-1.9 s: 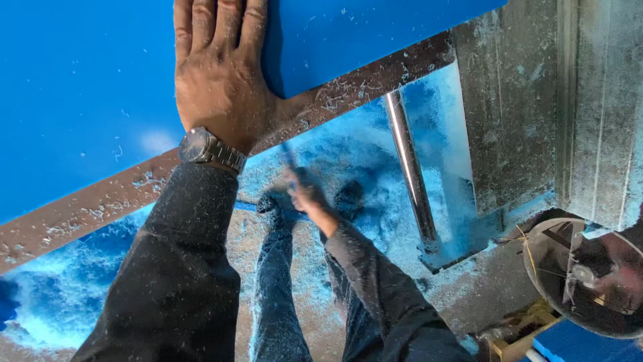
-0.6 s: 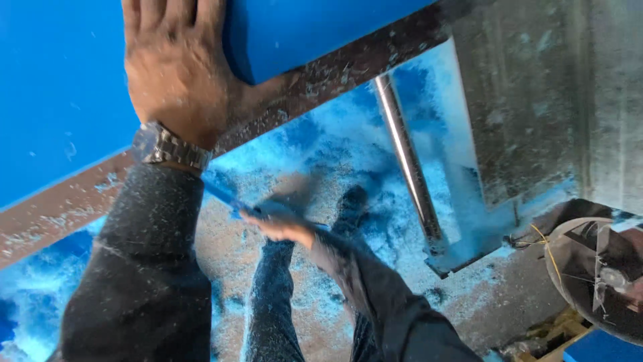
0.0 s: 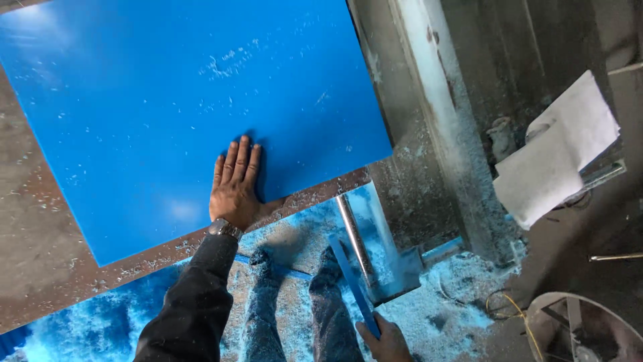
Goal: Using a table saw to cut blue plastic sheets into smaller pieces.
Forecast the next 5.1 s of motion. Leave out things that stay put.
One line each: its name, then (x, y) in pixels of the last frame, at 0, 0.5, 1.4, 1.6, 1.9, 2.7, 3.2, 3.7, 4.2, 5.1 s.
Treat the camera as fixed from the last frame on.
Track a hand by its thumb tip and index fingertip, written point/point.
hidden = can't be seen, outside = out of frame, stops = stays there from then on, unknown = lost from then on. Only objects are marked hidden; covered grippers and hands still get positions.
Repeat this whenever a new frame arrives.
large blue plastic sheet: (196, 96) (228, 145) (224, 168) (213, 167) (231, 159) (245, 143) (240, 117) (235, 118) (247, 127) (243, 126)
blue plastic push stick: (355, 287) (391, 242) (390, 276) (382, 280) (391, 272) (398, 257) (398, 242) (399, 232) stops
rusty metal sliding saw table: (25, 201) (116, 287) outside outside outside outside outside outside outside outside
left hand: (283, 204)/(256, 146) (298, 240)/(278, 187) (103, 182)/(67, 195) (99, 177)/(55, 193) (116, 172)/(80, 180) (121, 160)/(89, 167) (232, 237)/(195, 188) (240, 240)/(223, 182) (245, 250)/(230, 187) (246, 246)/(229, 184)
right hand: (355, 327)/(363, 330) (407, 274)/(406, 293) (409, 305)/(409, 323) (403, 312)/(402, 332) (408, 304)/(405, 324) (412, 289)/(408, 312) (412, 277)/(409, 300) (413, 265)/(407, 287) (416, 268)/(411, 291) (416, 261)/(415, 287)

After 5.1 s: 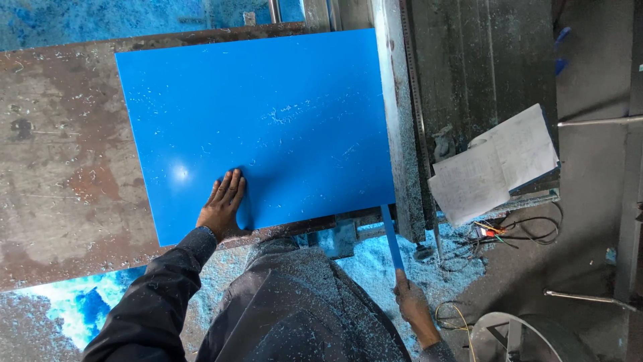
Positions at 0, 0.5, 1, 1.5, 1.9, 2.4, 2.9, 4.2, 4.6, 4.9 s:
large blue plastic sheet: (261, 131) (259, 125) (256, 111) (249, 85) (246, 65) (242, 48) (239, 33) outside outside outside
blue plastic push stick: (393, 241) (393, 232) (393, 219) (388, 191) (384, 167) (382, 147) (381, 130) (376, 75) (370, 15) (398, 14)
rusty metal sliding saw table: (75, 161) (75, 155) (78, 132) (75, 87) (79, 59) (85, 37) (79, 16) outside outside outside
left hand: (251, 235)/(243, 179) (250, 230)/(242, 173) (249, 218)/(240, 160) (245, 194)/(235, 133) (240, 174)/(228, 113) (235, 156)/(221, 91) (233, 139)/(218, 72) (223, 88)/(207, 18) (219, 80)/(202, 8) (222, 77)/(198, 14)
right hand: (400, 271)/(397, 295) (402, 263)/(399, 287) (400, 250)/(397, 275) (395, 219)/(395, 246) (390, 196)/(392, 223) (387, 176)/(389, 203) (388, 158)/(389, 187) (384, 102)/(388, 133) (382, 43)/(386, 78) (406, 49)/(402, 86)

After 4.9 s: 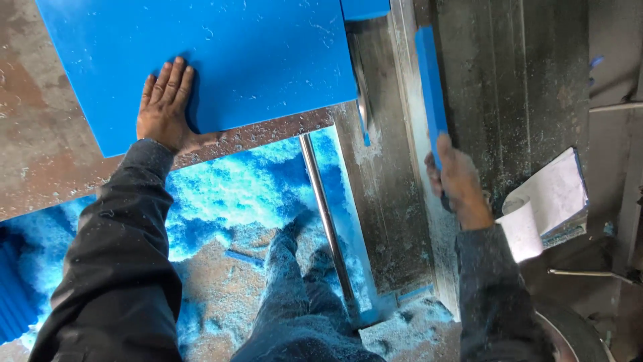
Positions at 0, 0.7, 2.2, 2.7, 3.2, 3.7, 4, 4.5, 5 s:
large blue plastic sheet: (201, 35) (221, 77) (247, 208) (276, 196) (285, 182) (291, 180) (287, 177) stops
blue plastic push stick: (433, 90) (376, 223) (338, 230) (365, 226) (344, 230) (350, 228) (365, 247) (396, 284) (397, 283)
rusty metal sliding saw table: (25, 80) (53, 149) (85, 280) (85, 280) (85, 280) (85, 280) (85, 280) (85, 280) (103, 274)
left hand: (222, 141)/(190, 68) (251, 201)/(222, 145) (172, 247)/(140, 248) (199, 226)/(166, 220) (208, 219)/(174, 208) (212, 219)/(177, 206) (223, 233)/(185, 210) (267, 281)/(256, 233) (270, 280)/(259, 234)
right hand: (443, 137)/(430, 164) (385, 261)/(381, 278) (354, 267)/(368, 252) (372, 264)/(391, 256) (363, 262)/(378, 249) (362, 260)/(379, 250) (370, 284)/(376, 284) (405, 320)/(398, 334) (406, 319)/(401, 334)

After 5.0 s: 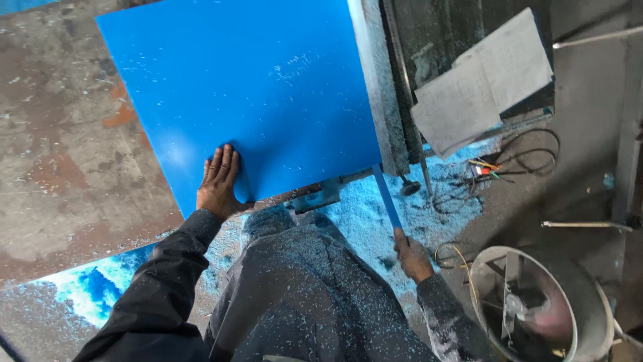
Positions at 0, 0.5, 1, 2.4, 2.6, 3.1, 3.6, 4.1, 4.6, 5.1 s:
large blue plastic sheet: (251, 93) (261, 97) (263, 97) (251, 56) (249, 44) (232, 8) outside outside outside outside
blue plastic push stick: (388, 201) (393, 203) (394, 201) (391, 167) (388, 156) (377, 121) (370, 94) (365, 70) (360, 46) (357, 32)
rusty metal sliding saw table: (50, 146) (44, 155) (50, 155) (39, 116) (34, 95) (16, 46) (8, 11) outside outside outside
left hand: (255, 204)/(235, 153) (260, 207)/(244, 156) (262, 205)/(244, 156) (257, 178)/(238, 123) (253, 168)/(235, 111) (243, 138)/(221, 77) (233, 118)/(212, 53) (224, 95)/(198, 23) (216, 78)/(190, 0) (212, 63)/outside
right hand: (399, 233)/(398, 254) (404, 233)/(405, 255) (405, 232)/(406, 253) (400, 197)/(405, 222) (397, 185)/(402, 210) (387, 148)/(391, 175) (379, 122)/(384, 150) (374, 98)/(381, 130) (368, 76)/(374, 109) (366, 62)/(372, 96)

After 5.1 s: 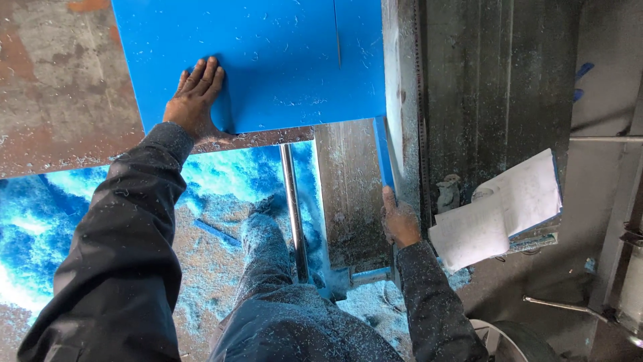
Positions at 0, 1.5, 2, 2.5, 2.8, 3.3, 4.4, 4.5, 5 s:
large blue plastic sheet: (256, 35) outside (226, 11) (228, 50) (228, 92) (245, 176) (291, 196) (299, 193) (306, 193)
blue plastic push stick: (384, 155) (405, 56) (400, 166) (358, 229) (352, 247) (355, 284) (370, 306) (373, 303) (375, 304)
rusty metal sliding saw table: (30, 50) outside (3, 6) (1, 76) (6, 126) (23, 246) (50, 244) stops
narrow blue plastic strip: (360, 45) outside hidden hidden hidden hidden hidden hidden hidden
left hand: (232, 146)/(222, 69) (226, 103)/(211, 21) (238, 121)/(213, 55) (243, 177)/(221, 121) (244, 214)/(225, 161) (256, 278)/(235, 234) (234, 199)/(195, 183) (241, 196)/(204, 179) (251, 193)/(214, 175)
right hand: (386, 189)/(385, 217) (410, 99)/(402, 134) (402, 207)/(389, 225) (365, 266)/(360, 282) (356, 285)/(354, 301) (363, 315)/(365, 331) (374, 340)/(369, 350) (376, 338)/(372, 353) (379, 337)/(375, 356)

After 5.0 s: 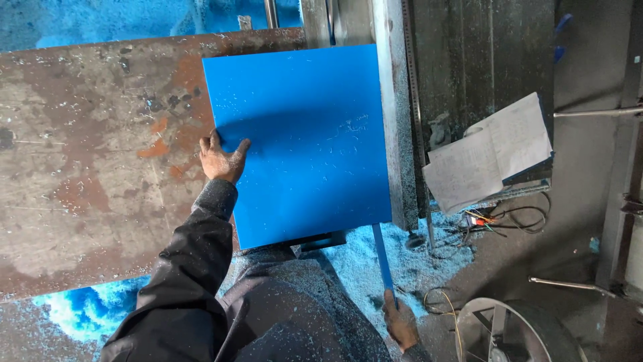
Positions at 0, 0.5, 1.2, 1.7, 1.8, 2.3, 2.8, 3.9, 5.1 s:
large blue plastic sheet: (301, 144) (302, 141) (290, 126) (287, 123) (287, 124) (287, 118) (286, 120) (285, 109) (277, 65)
blue plastic push stick: (383, 260) (384, 257) (385, 245) (382, 239) (382, 239) (382, 238) (380, 236) (378, 226) (372, 183)
rusty metal sliding saw table: (65, 169) (65, 169) (65, 169) (57, 171) (56, 170) (48, 161) (39, 160) (42, 145) (41, 92)
left hand: (248, 143)/(213, 130) (248, 141)/(213, 126) (236, 189)/(219, 167) (257, 231)/(254, 180) (256, 229)/(255, 180) (258, 228)/(256, 178) (258, 230)/(255, 177) (256, 222)/(252, 167) (249, 182)/(245, 125)
right hand: (389, 292)/(387, 313) (391, 289)/(388, 310) (393, 280)/(389, 298) (390, 273)/(386, 290) (390, 273)/(387, 291) (389, 271)/(385, 292) (387, 269)/(383, 289) (384, 257)/(381, 281) (377, 213)/(375, 238)

